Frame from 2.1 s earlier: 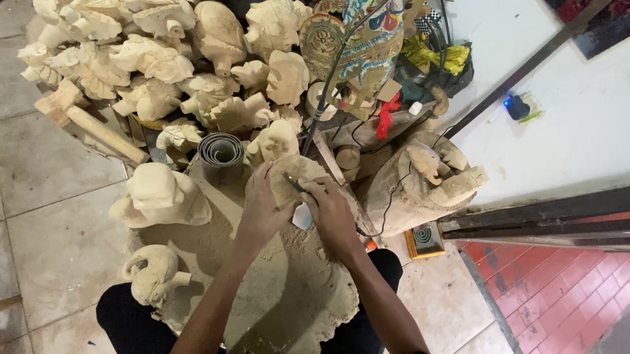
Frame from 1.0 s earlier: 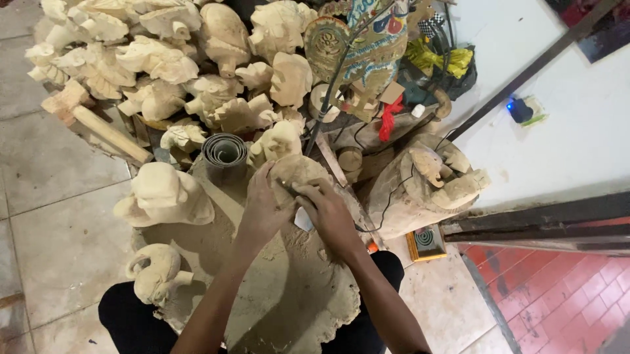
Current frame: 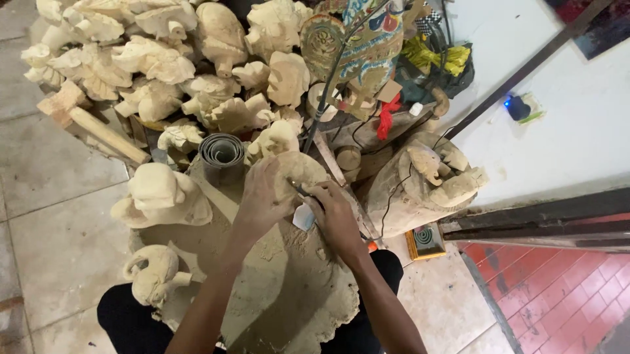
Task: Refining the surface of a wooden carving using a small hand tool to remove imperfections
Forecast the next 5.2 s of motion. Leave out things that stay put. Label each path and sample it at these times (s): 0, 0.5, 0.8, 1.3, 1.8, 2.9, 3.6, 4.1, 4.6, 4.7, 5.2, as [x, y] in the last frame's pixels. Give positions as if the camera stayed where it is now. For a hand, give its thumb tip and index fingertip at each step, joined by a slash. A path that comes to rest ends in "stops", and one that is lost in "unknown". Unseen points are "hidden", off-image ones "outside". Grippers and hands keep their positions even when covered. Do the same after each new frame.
corded pen-style rotary tool: [305, 194] [308, 195] [305, 197] [306, 199] [310, 199] [301, 198] [306, 182] [306, 183] [301, 182] [304, 179] [303, 173]
left hand: [293, 203]/[279, 162] [295, 203]/[274, 159] [290, 206]/[274, 157] [290, 204]/[268, 156] [288, 205]/[262, 155] [291, 201]/[269, 153] stops
right hand: [304, 199]/[305, 193] [310, 198]/[307, 194] [304, 202]/[303, 195] [305, 204]/[303, 197] [308, 203]/[304, 197] [297, 207]/[294, 197] [309, 190]/[304, 183] [304, 190]/[300, 181] [301, 187]/[295, 176] [304, 184]/[300, 176] [304, 176]/[298, 168]

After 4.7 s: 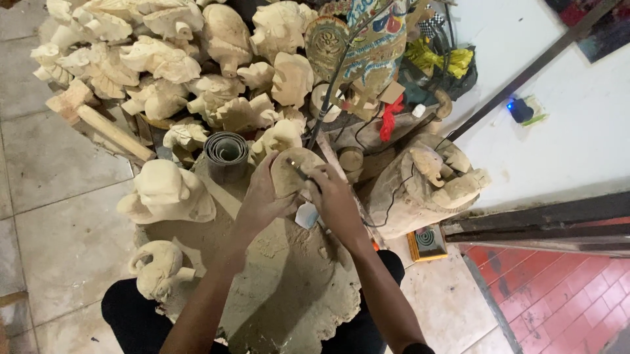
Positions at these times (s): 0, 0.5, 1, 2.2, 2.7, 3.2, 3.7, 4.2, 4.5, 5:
corded pen-style rotary tool: [308, 178] [307, 171] [304, 180] [305, 180] [302, 185] [302, 184] [301, 190] [305, 182] [311, 177] [303, 186]
left hand: [296, 197]/[275, 152] [296, 204]/[272, 152] [299, 202]/[272, 148] [289, 202]/[269, 139] [297, 205]/[272, 143] [299, 202]/[275, 144] [296, 202]/[283, 154] [289, 205]/[283, 154] [295, 201]/[281, 152] [300, 205]/[279, 159]
right hand: [307, 183]/[303, 175] [308, 174]/[302, 166] [299, 184]/[294, 176] [301, 183]/[295, 174] [302, 190]/[290, 181] [302, 185]/[288, 180] [300, 192]/[288, 187] [307, 186]/[298, 179] [311, 183]/[304, 171] [304, 193]/[301, 182]

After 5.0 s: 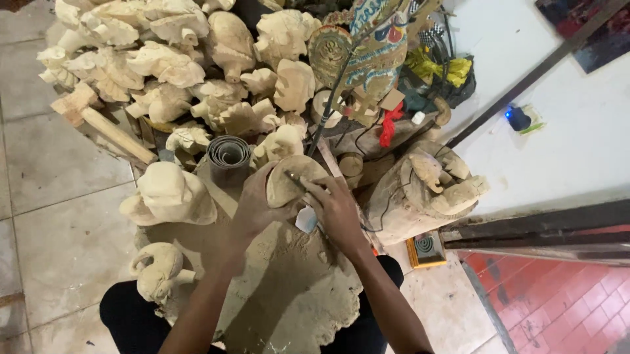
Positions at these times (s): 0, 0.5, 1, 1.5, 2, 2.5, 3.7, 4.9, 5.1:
corded pen-style rotary tool: [305, 189] [318, 192] [320, 194] [315, 202] [313, 204] [306, 205] [307, 193] [308, 178] [310, 178]
left hand: [302, 208]/[282, 162] [299, 197]/[276, 154] [297, 189]/[271, 150] [295, 194]/[271, 152] [294, 190]/[272, 153] [292, 195]/[270, 153] [300, 197]/[278, 156] [298, 202]/[278, 157] [302, 203]/[279, 158]
right hand: [306, 196]/[302, 185] [318, 199]/[316, 190] [320, 203]/[317, 190] [312, 208]/[310, 195] [307, 210]/[304, 198] [301, 212]/[298, 198] [305, 201]/[303, 193] [310, 182]/[306, 171] [310, 183]/[304, 170]

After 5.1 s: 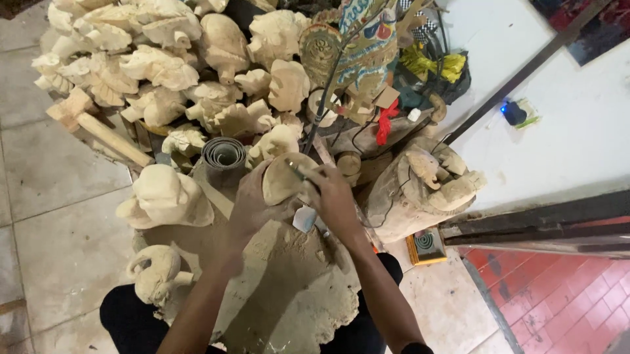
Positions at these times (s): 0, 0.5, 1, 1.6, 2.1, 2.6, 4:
rounded wooden puppet head carving: [287, 179] [286, 179] [281, 175] [275, 173] [270, 174] [274, 181] [278, 182]
corded pen-style rotary tool: [305, 178] [317, 175] [319, 186] [325, 196] [311, 183] [309, 185] [317, 190]
left hand: [298, 203]/[274, 159] [293, 199]/[271, 159] [287, 195]/[263, 154] [270, 201]/[255, 154] [258, 197]/[257, 147] [283, 210]/[265, 153] [295, 210]/[272, 150]
right hand: [305, 183]/[299, 170] [315, 178]/[312, 166] [318, 190]/[316, 182] [322, 197]/[313, 185] [313, 180]/[304, 164] [309, 184]/[299, 170] [311, 193]/[305, 189]

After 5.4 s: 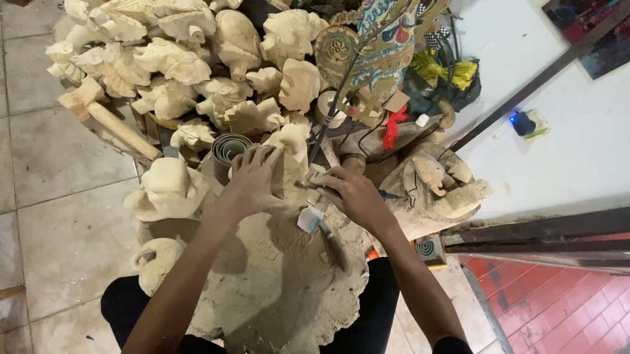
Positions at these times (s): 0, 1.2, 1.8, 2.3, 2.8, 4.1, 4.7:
corded pen-style rotary tool: [324, 189] [330, 191] [335, 197] [334, 192] [333, 182] [332, 200] [332, 202]
left hand: [293, 211]/[282, 152] [290, 208]/[285, 148] [277, 200]/[279, 150] [277, 203]/[280, 153] [279, 206]/[285, 151] [278, 198]/[281, 150] [272, 187]/[288, 153]
right hand: [319, 189]/[315, 184] [328, 191]/[324, 189] [329, 199]/[324, 198] [327, 195]/[323, 191] [323, 182]/[318, 176] [326, 201]/[319, 192] [326, 206]/[320, 200]

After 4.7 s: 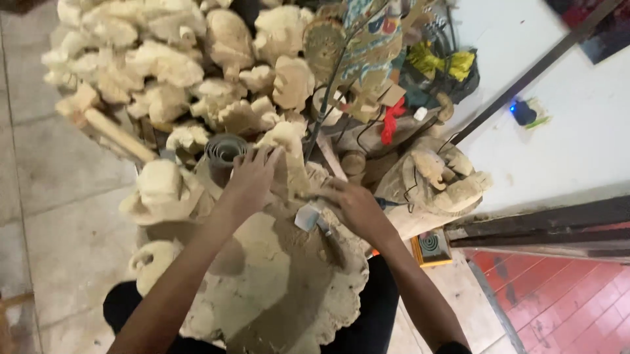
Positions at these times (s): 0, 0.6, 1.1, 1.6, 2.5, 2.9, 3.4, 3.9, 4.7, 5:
corded pen-style rotary tool: [326, 198] [327, 195] [333, 201] [333, 199] [322, 195] [318, 197] [313, 199] [312, 197] [306, 204] [305, 202]
left hand: [266, 185]/[282, 150] [264, 184]/[280, 150] [268, 189]/[279, 148] [271, 191]/[273, 151] [292, 198]/[278, 148] [299, 203]/[283, 146] [297, 198]/[274, 148] [302, 199]/[277, 147] [283, 203]/[281, 148] [287, 208]/[281, 152]
right hand: [320, 202]/[313, 196] [324, 194]/[317, 188] [325, 201]/[320, 195] [327, 201]/[322, 194] [320, 199]/[317, 188] [313, 198]/[311, 190] [309, 200]/[307, 191] [310, 199]/[308, 193] [298, 205]/[297, 197] [301, 204]/[299, 199]

